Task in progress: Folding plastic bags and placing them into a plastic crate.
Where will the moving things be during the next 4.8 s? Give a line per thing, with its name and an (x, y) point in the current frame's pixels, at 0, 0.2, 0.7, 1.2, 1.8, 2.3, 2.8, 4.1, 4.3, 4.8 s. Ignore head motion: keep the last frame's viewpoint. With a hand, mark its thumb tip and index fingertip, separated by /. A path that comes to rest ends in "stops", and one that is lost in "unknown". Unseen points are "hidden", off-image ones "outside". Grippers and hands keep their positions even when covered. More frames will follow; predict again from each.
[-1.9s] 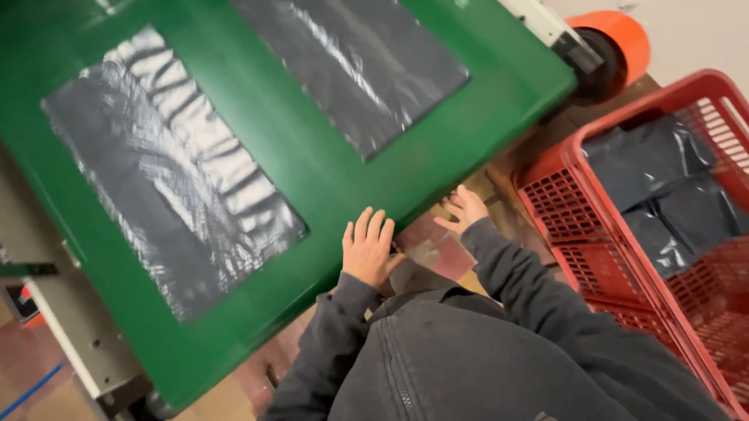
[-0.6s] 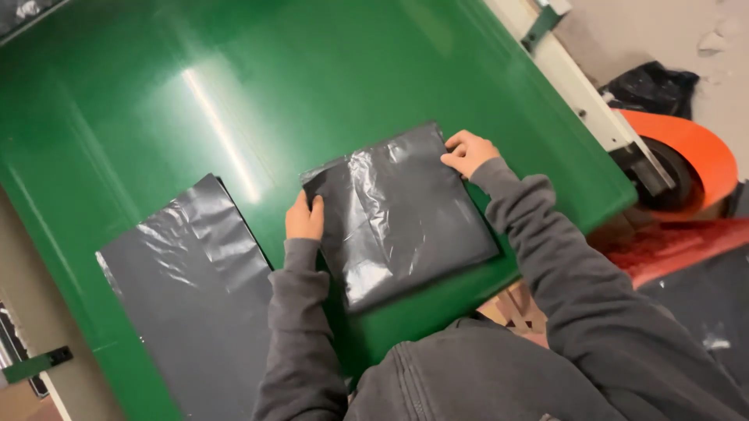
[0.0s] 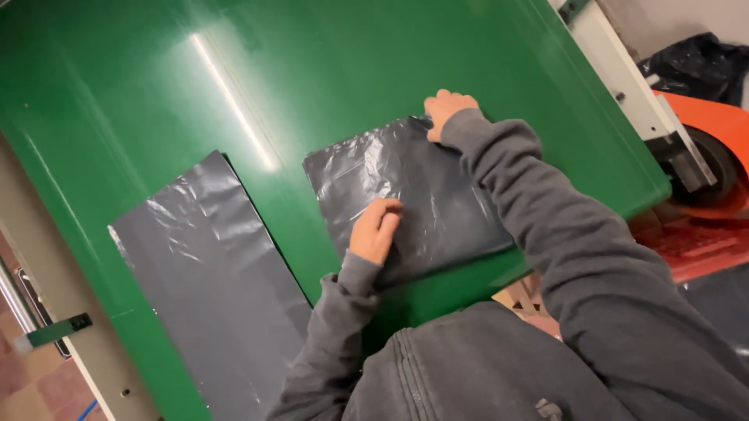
dark gray plastic bag: (415, 199) (408, 211) (417, 234) (419, 231) (440, 220) (422, 220) (417, 264) (438, 301) stops
dark gray plastic bag: (211, 287) (211, 287) (211, 287) (211, 287) (211, 287) (211, 287) (183, 330) (233, 316) (244, 304) (251, 299)
left hand: (391, 212)/(397, 203) (324, 200)/(374, 192) (341, 224)/(323, 213) (403, 268)/(378, 224) (382, 210)/(400, 235) (399, 228)/(383, 233) (305, 374)/(273, 357) (154, 330)/(149, 320) (182, 309)/(167, 300) (220, 299)/(233, 286)
right hand: (432, 133)/(434, 111) (430, 144)/(426, 128) (474, 246)/(473, 225) (439, 206)/(463, 164) (445, 265)/(445, 266) (422, 244)/(423, 240) (393, 278)/(385, 231) (284, 247)/(277, 245) (270, 233)/(270, 213) (272, 225)/(276, 210)

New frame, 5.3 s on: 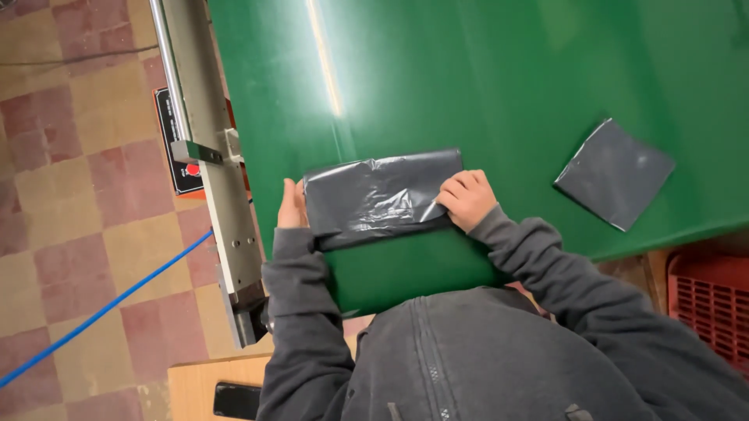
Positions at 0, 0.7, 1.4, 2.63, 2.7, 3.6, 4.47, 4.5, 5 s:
dark gray plastic bag: (616, 173) (616, 173) (616, 173) (645, 160) (640, 165) outside hidden hidden hidden
dark gray plastic bag: (384, 196) (399, 203) (423, 186) (620, 151) (616, 156) outside outside outside outside
left hand: (288, 181)/(314, 174) (392, 233)/(385, 240) (397, 180)/(385, 181) (605, 136)/(582, 112) (608, 138)/(579, 112) outside outside outside outside
right hand: (446, 195)/(440, 199) (409, 262)/(399, 255) (447, 200)/(452, 197) (634, 177)/(675, 148) (619, 184)/(662, 151) outside outside outside outside

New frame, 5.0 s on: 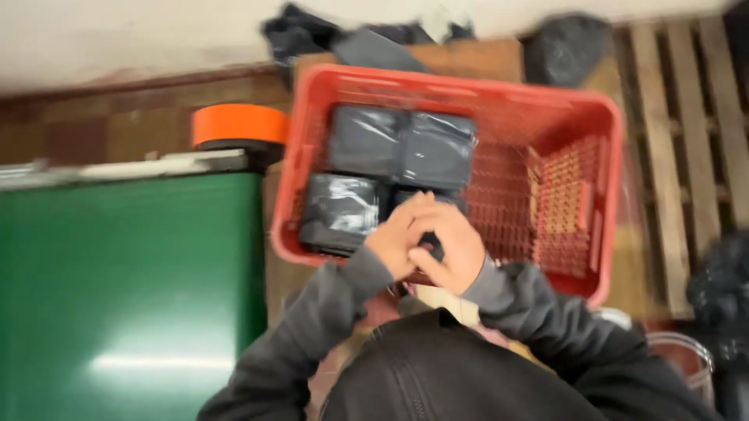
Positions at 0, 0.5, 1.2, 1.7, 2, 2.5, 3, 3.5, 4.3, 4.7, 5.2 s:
dark gray plastic bag: hidden hidden hidden hidden outside outside outside outside (102, 382) outside outside
left hand: (426, 251)/(435, 215) (248, 416)/(247, 400) outside outside outside outside outside outside (89, 410)/(63, 420) outside outside
right hand: (404, 259)/(409, 244) outside outside (254, 344)/(267, 332) (263, 346)/(272, 342) (259, 363)/(270, 348) (262, 414)/(249, 386) (236, 329)/(217, 308) (140, 295)/(119, 283) (122, 335)/(106, 347) (189, 312)/(177, 323)

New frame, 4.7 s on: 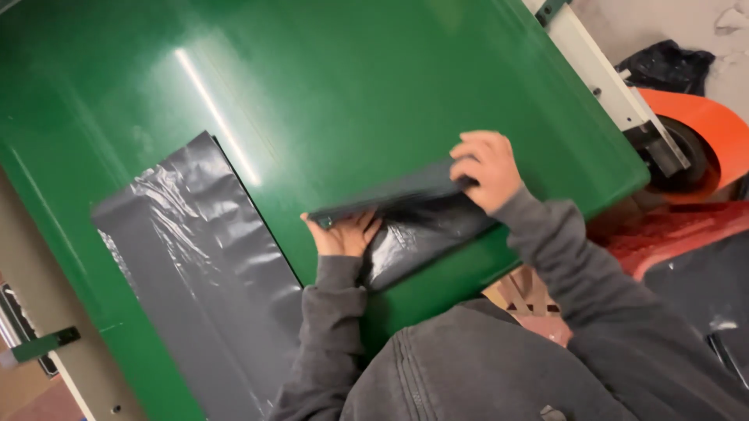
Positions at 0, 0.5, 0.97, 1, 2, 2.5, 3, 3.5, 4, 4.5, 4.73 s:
dark gray plastic bag: (415, 222) (422, 235) (428, 239) (430, 238) (425, 223) (426, 225) (429, 210) stops
dark gray plastic bag: (199, 275) (199, 275) (199, 275) (199, 275) (199, 275) (239, 284) (245, 248) (269, 265) (270, 229) (275, 248) (265, 239)
left hand: (303, 210)/(352, 203) (366, 262)/(340, 246) (422, 294)/(406, 289) (428, 285)/(413, 280) (390, 232)/(386, 231) (268, 372)/(232, 350) (298, 402)/(252, 374) outside (153, 251)/(142, 248) (163, 250)/(121, 242) (191, 256)/(197, 250)
right hand: (459, 176)/(453, 174) (501, 218)/(487, 214) (421, 288)/(411, 270) (429, 293)/(414, 273) (396, 268)/(383, 229) (389, 284)/(383, 240) (334, 316)/(343, 314) (358, 376)/(358, 358) (277, 184)/(267, 186) (260, 191)/(254, 163) (254, 183)/(256, 165)

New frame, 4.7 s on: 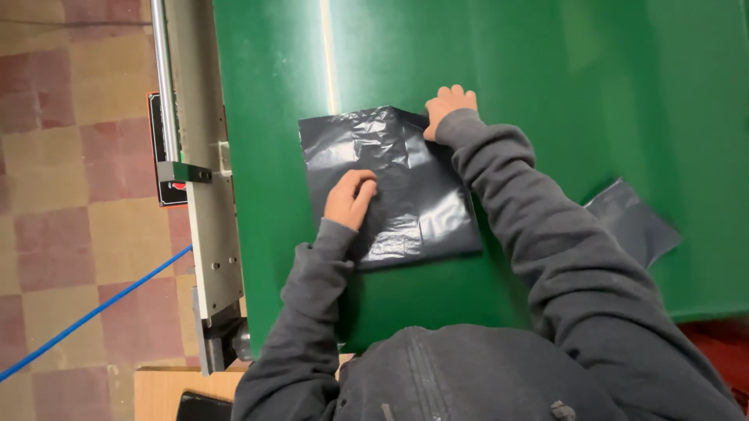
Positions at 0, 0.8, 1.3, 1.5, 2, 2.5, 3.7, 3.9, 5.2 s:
dark gray plastic bag: (634, 222) (634, 222) (634, 222) (634, 222) (634, 222) (639, 235) outside outside hidden
dark gray plastic bag: (392, 187) (395, 217) (419, 243) (435, 215) (546, 268) (648, 234) outside outside outside
left hand: (370, 180)/(373, 176) (359, 257)/(334, 226) (397, 221)/(404, 237) (406, 201)/(395, 202) (522, 266)/(515, 258) (640, 212)/(613, 204) outside outside outside
right hand: (430, 130)/(437, 114) (453, 245)/(440, 221) (436, 283)/(419, 276) (454, 231)/(453, 225) (536, 275)/(556, 263) (651, 257)/(665, 263) outside outside outside

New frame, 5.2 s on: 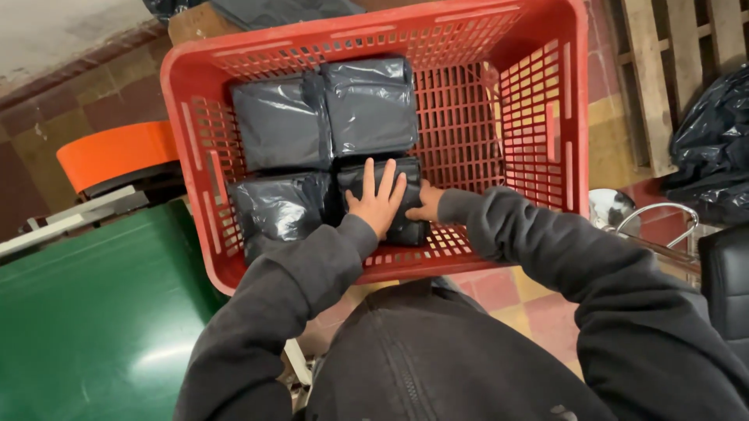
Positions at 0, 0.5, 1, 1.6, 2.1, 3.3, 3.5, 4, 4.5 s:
dark gray plastic bag: (384, 201) (362, 223) (362, 223) (362, 223) (362, 223) (362, 223) (362, 223) (362, 223) hidden
left hand: (375, 238)/(401, 178) (369, 300)/(354, 261) outside outside outside outside outside outside outside
right hand: (402, 216)/(420, 184) (345, 283)/(326, 267) outside outside (228, 367)/(239, 351) (217, 420)/(216, 407) outside outside outside

